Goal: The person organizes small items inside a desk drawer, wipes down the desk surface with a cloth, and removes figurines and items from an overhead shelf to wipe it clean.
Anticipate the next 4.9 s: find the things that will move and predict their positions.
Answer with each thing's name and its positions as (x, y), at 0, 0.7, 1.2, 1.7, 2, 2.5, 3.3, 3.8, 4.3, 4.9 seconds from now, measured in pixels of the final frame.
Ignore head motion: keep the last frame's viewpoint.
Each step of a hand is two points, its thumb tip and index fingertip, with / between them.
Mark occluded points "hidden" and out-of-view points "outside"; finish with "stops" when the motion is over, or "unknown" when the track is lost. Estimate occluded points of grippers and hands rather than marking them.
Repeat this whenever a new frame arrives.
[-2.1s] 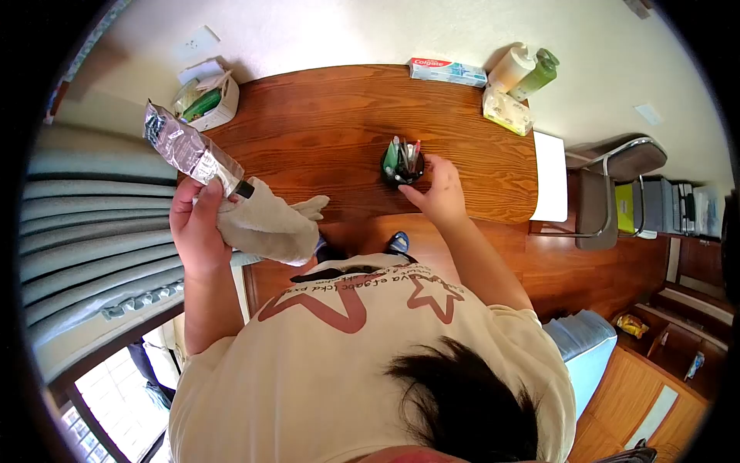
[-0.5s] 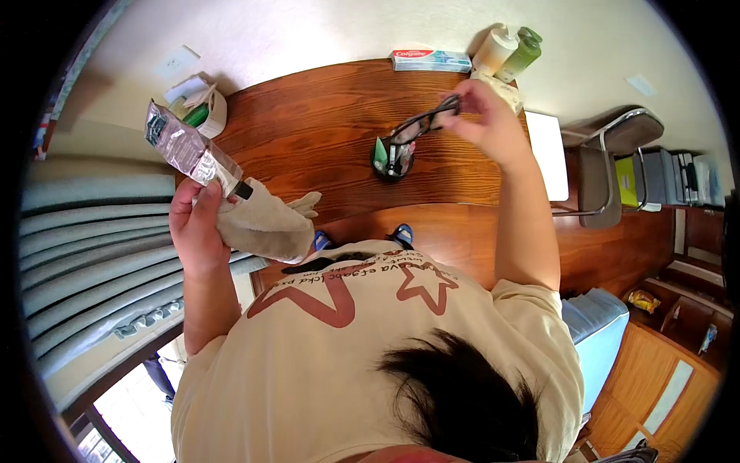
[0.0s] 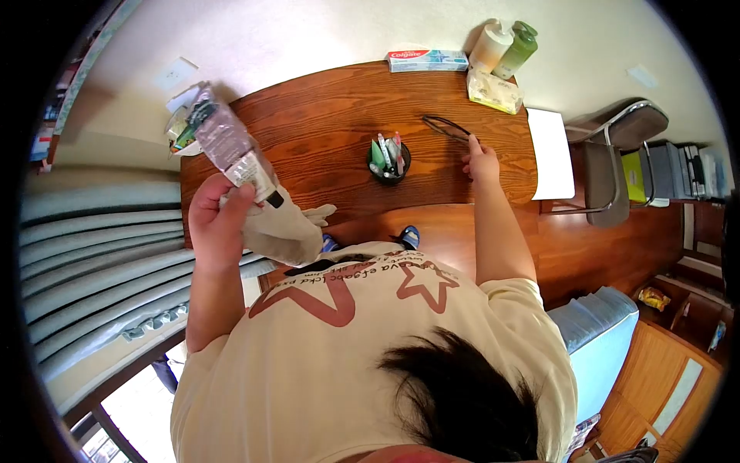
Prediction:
silver hand cream tube: (235, 148) (428, 141) (395, 157) (383, 165) hidden hidden hidden hidden hidden hidden
light gray cleaning cloth: (283, 231) (313, 187) (305, 172) stops
black-framed eyeglasses: (447, 128) (444, 137) (441, 146) (441, 146) (442, 147) (436, 145) (440, 179) (388, 161) (363, 167) (371, 174)
left hand: (245, 186)/(249, 176) (300, 143)/(296, 133) (380, 188)/(366, 129) (393, 176)/(379, 123) (391, 161)/(388, 130) (387, 157)/(390, 135) (382, 155)/(388, 134) (379, 145)/(388, 127) (372, 167)/(371, 145) (389, 192)/(372, 143)
right hand: (468, 137)/(473, 149) (440, 144)/(437, 144) (403, 163)/(401, 156) (398, 180)/(391, 174) (460, 159)/(471, 146) (454, 175)/(461, 161) (477, 169)/(481, 166) (424, 152)/(436, 150) (378, 172)/(387, 163) (392, 180)/(386, 163)

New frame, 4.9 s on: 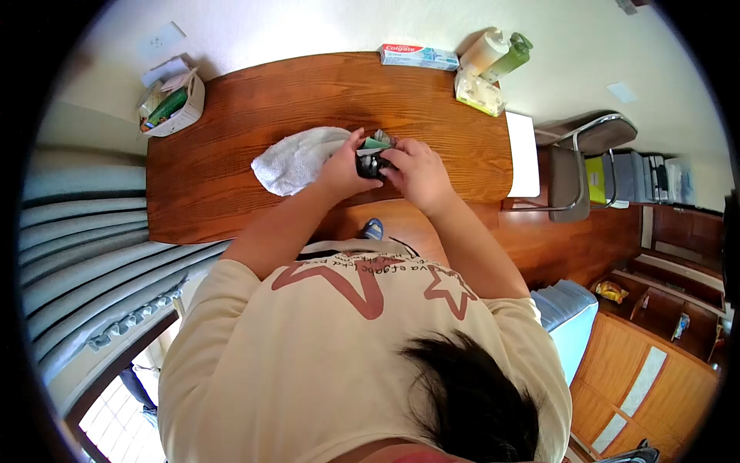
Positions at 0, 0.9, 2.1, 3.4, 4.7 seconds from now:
light gray cleaning cloth: (295, 160) (295, 160) (385, 122) (453, 169) (448, 163)
right hand: (389, 172)/(386, 154) (385, 175)/(392, 161) (381, 133)/(406, 118) (463, 191)/(461, 170) (463, 187)/(463, 169)

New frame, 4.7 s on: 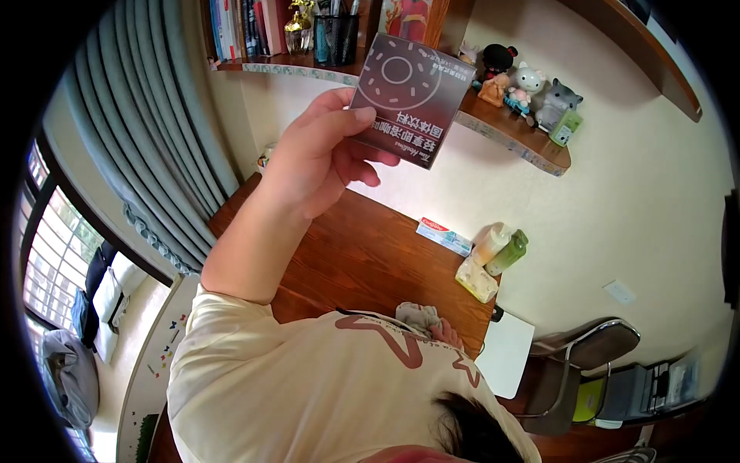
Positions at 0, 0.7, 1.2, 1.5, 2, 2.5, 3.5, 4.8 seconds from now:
light gray cleaning cloth: (421, 318) (419, 319) (435, 331) (435, 331) (435, 331) (435, 331) (435, 331) (430, 325)
brown Tim Hortons coffee box: (410, 101) (432, 144) (464, 232) (550, 209) (534, 193) (534, 201) (385, 206) (341, 246)
left hand: (366, 106)/(385, 99) (357, 116)/(414, 130) (516, 200)/(495, 186) (586, 139)/(561, 186) (556, 123)/(544, 159) (538, 120)/(544, 164) (375, 201)/(363, 195) (596, 132)/(597, 115)
right hand: (425, 343)/(431, 329) (425, 341)/(431, 329) (480, 283)/(499, 213) (598, 268)/(513, 194) (614, 261)/(507, 201) (616, 250)/(490, 199) (445, 266)/(458, 254) (432, 338)/(439, 319)

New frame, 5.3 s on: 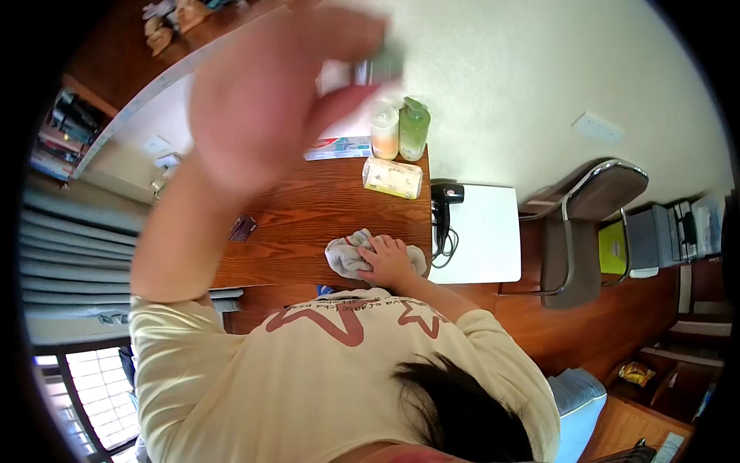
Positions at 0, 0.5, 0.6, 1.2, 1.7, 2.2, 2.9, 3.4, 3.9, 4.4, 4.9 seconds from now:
small green container: (382, 65) (363, 129) stops
pair of small tan monk figurines: (173, 25) (173, 25) (173, 25) (173, 25) (189, 10) (204, 7) (277, 203) (284, 200) (279, 204) stops
gray hamster figurine: outside outside outside outside outside outside (312, 205) (317, 185) (313, 181) (316, 193) (290, 199)
left hand: (375, 71)/(357, 35) (363, 134)/(359, 125) (364, 134)/(361, 125) (290, 147)/(281, 136) (182, 16)/(163, 6) (210, 12)/(196, 15) (292, 211)/(281, 205) (297, 210)/(288, 201) (295, 232)/(280, 208) (311, 228)/(314, 227) (124, 145)/(109, 135)
right hand: (361, 273)/(360, 249) (363, 270)/(364, 248) (363, 271)/(363, 249) (359, 273)/(359, 249) outside outside (301, 224)/(311, 189) (308, 198)/(316, 177) (303, 188)/(320, 173) (310, 206)/(319, 179) (223, 142)/(203, 143)

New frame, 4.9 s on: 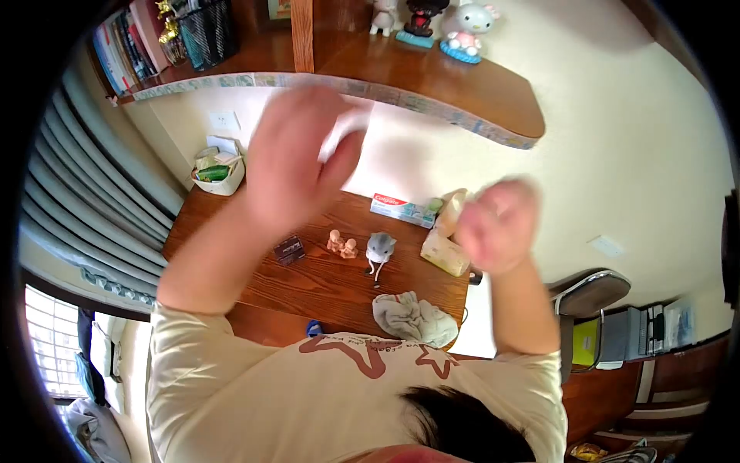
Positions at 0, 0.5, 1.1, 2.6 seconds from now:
light gray cleaning cloth: (413, 318) (413, 318) (413, 318) (428, 314)
Hello Kitty figurine: (467, 30) (473, 31) (595, 161) (414, 265)
black-haired doll figurine: (422, 19) (435, 10) (456, 99) (359, 276)
small pale rabbit figurine: (384, 16) outside hidden (336, 276)
left hand: (348, 128)/(361, 107) (434, 23)/outside (381, 38)/outside (351, 271)/(340, 239)
right hand: (464, 211)/(465, 206) (465, 28)/(481, 19) (625, 177)/(615, 117) (436, 324)/(440, 296)

